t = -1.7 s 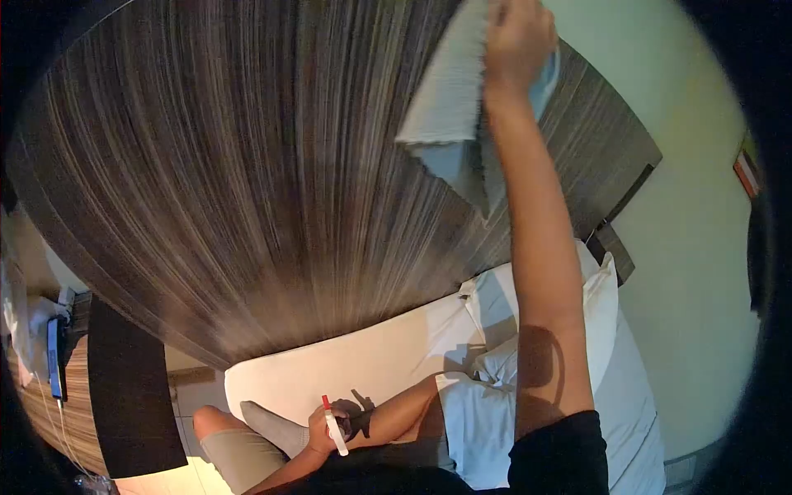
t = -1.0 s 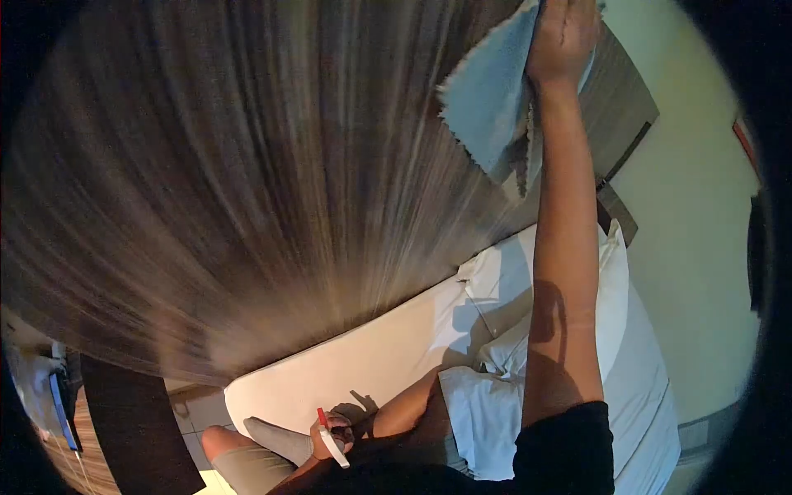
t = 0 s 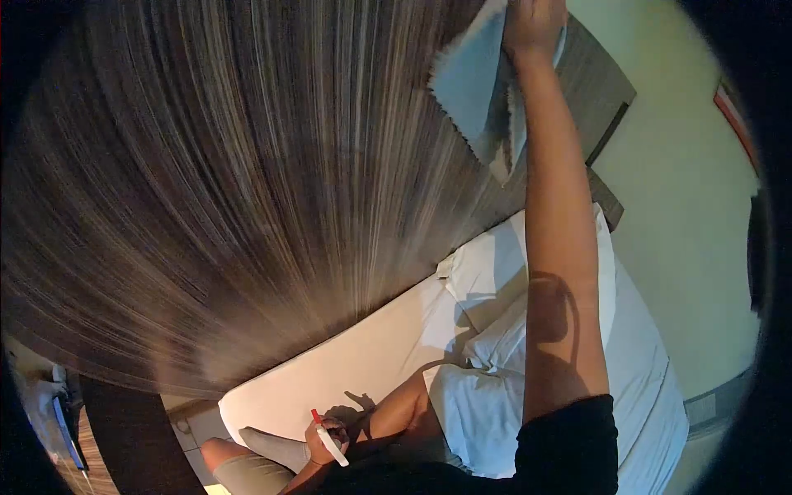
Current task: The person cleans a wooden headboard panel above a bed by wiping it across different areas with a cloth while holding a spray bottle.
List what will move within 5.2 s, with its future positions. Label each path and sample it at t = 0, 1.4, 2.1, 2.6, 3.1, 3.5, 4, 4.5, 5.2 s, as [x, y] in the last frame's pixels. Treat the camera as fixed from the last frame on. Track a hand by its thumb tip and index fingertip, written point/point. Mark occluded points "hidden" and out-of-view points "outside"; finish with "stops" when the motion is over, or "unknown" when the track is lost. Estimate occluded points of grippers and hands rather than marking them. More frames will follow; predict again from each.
light blue cleaning cloth: [493, 80] [440, 108] [454, 108] [379, 60] [408, 33] [218, 127] [383, 166] [405, 212] [405, 261]
left hand: [349, 437]/[339, 428] [341, 431]/[335, 426] [346, 434]/[333, 425] [344, 430]/[336, 425] [345, 429]/[337, 424] [351, 426]/[343, 420] [345, 422]/[342, 419] [345, 420]/[341, 419] [341, 429]/[335, 423]
right hand: outside [460, 2]/outside [470, 44]/[516, 29] outside outside unknown

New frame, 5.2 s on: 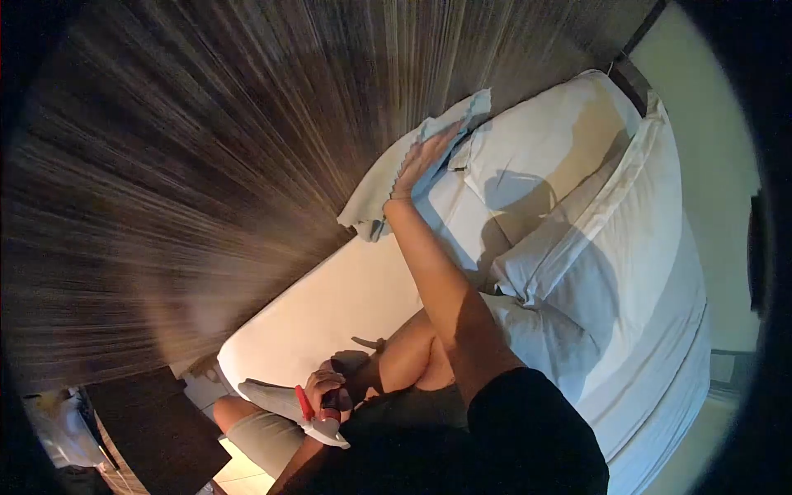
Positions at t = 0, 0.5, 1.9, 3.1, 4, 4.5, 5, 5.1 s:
light blue cleaning cloth: [406, 163] [353, 177] [402, 180] [363, 191] [400, 181] [392, 169] [348, 198] [363, 176]
right hand: [414, 137]/[457, 120] [320, 184]/[342, 130] [404, 149]/[439, 136] [344, 182]/[395, 150] [403, 144]/[440, 139] [383, 148]/[433, 128] [331, 185]/[382, 161] [340, 162]/[394, 134]

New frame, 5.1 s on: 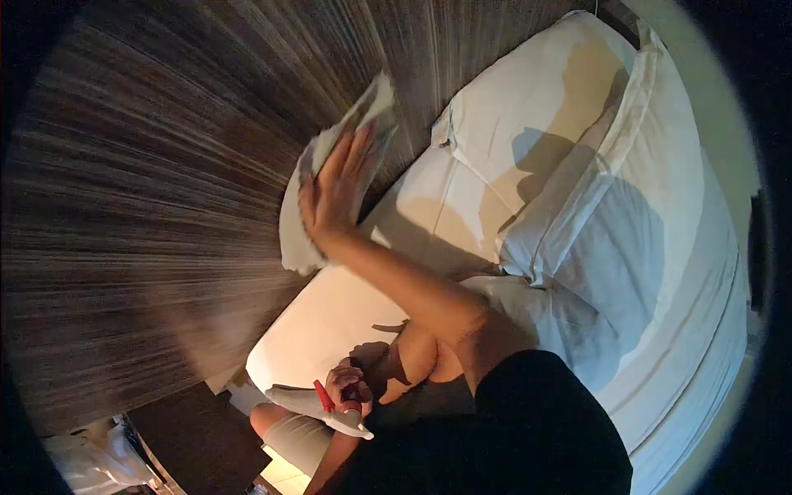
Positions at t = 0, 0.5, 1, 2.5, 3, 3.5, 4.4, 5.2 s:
light blue cleaning cloth: [332, 177] [351, 170] [379, 172] [339, 149] [377, 162] [375, 125] outside hidden
spray bottle with white and red trigger head: [346, 411] [346, 408] [346, 406] [325, 387] [330, 389] [334, 389] [319, 397] [311, 393]
left hand: [363, 381]/[354, 379] [363, 381]/[355, 379] [364, 381]/[356, 379] [358, 379]/[351, 370] [358, 378]/[354, 369] [358, 378]/[354, 372] [361, 380]/[358, 375] [342, 406]/[329, 391]
right hand: [304, 168]/[356, 125] [340, 148]/[390, 128] [399, 134]/[412, 129] [306, 160]/[345, 103] [381, 136]/[411, 118] [346, 113]/[391, 67] unknown

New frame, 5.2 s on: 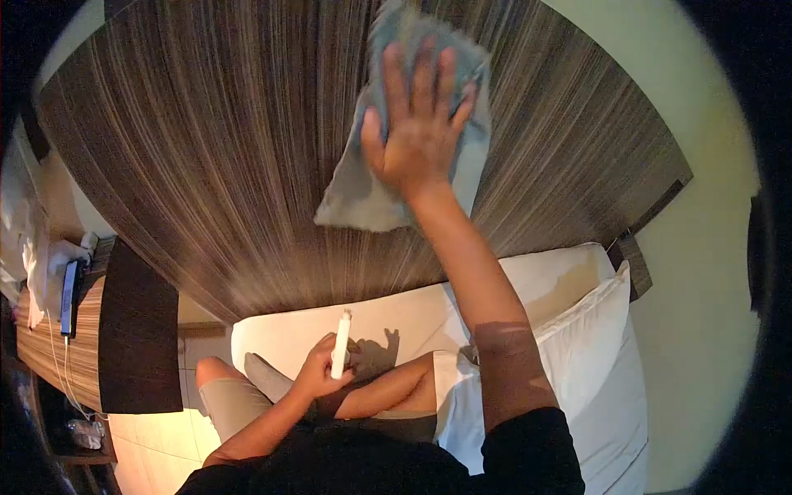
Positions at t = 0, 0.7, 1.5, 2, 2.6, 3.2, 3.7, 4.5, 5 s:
light blue cleaning cloth: [412, 130] [378, 133] [308, 144] [388, 120] [145, 171] [246, 131] [177, 208] [313, 239] [194, 253]
spray bottle with white and red trigger head: [340, 350] [336, 337] [328, 386] [323, 407] [315, 406] [317, 406] [321, 406] stops
left hand: [358, 369]/[355, 355] [350, 359]/[341, 354] [339, 392]/[337, 379] [336, 409]/[327, 392] [329, 407]/[325, 387] [328, 404]/[325, 387] [332, 410]/[327, 383] [327, 403]/[325, 393] [330, 407]/[325, 385]
right hand: [369, 113]/[391, 51] [340, 129]/[335, 71] [285, 158]/[257, 106] [356, 86]/[396, 15] [130, 192]/[96, 170] [233, 147]/[194, 102] [162, 213]/[125, 178] [296, 219]/[302, 176] [176, 252]/[151, 225]

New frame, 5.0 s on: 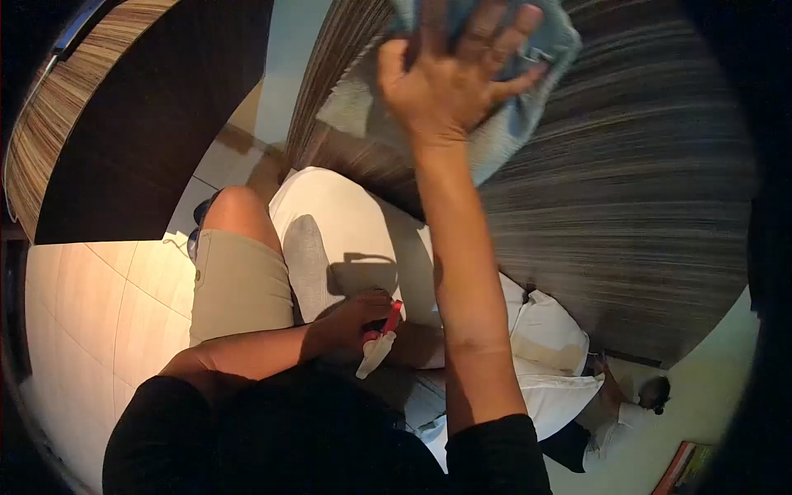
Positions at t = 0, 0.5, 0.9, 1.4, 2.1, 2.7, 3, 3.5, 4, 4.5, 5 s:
light blue cleaning cloth: [452, 77] [393, 157] [507, 200] [430, 114] [438, 215] [648, 195] [621, 59] hidden [732, 247] [721, 208] hidden
spray bottle with white and red trigger head: [379, 343] [377, 341] [379, 343] [374, 338] [370, 339] [368, 335] [360, 338] [369, 337] [377, 337] [375, 337] [372, 332]
right hand: [404, 41]/outside [366, 166]/[353, 131] [487, 181]/[528, 158] [380, 100]/[400, 56] [422, 218]/[403, 190] [647, 150]/[698, 137] unknown

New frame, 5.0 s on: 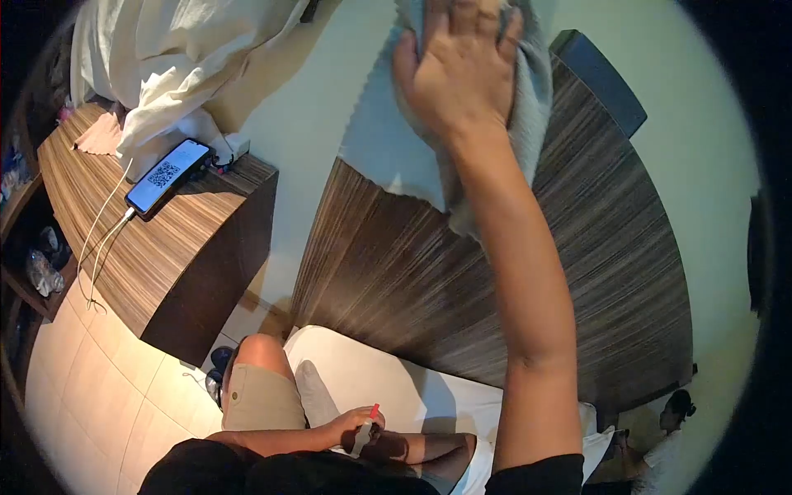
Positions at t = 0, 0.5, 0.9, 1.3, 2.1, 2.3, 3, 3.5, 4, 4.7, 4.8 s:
light blue cleaning cloth: [445, 105] [498, 152] [585, 233] [573, 283] [416, 138] [456, 161] [612, 255] [592, 302] [490, 157] [429, 187] [458, 193]
right hand: [417, 44]/outside [469, 117]/[491, 53] [572, 205]/[618, 168] [593, 246]/[634, 244] [373, 130]/[356, 74] [411, 156]/[401, 95] [620, 223]/[657, 201] [601, 273]/[633, 258] [473, 114]/[500, 53] [395, 177]/[376, 127] [424, 182]/[415, 127]

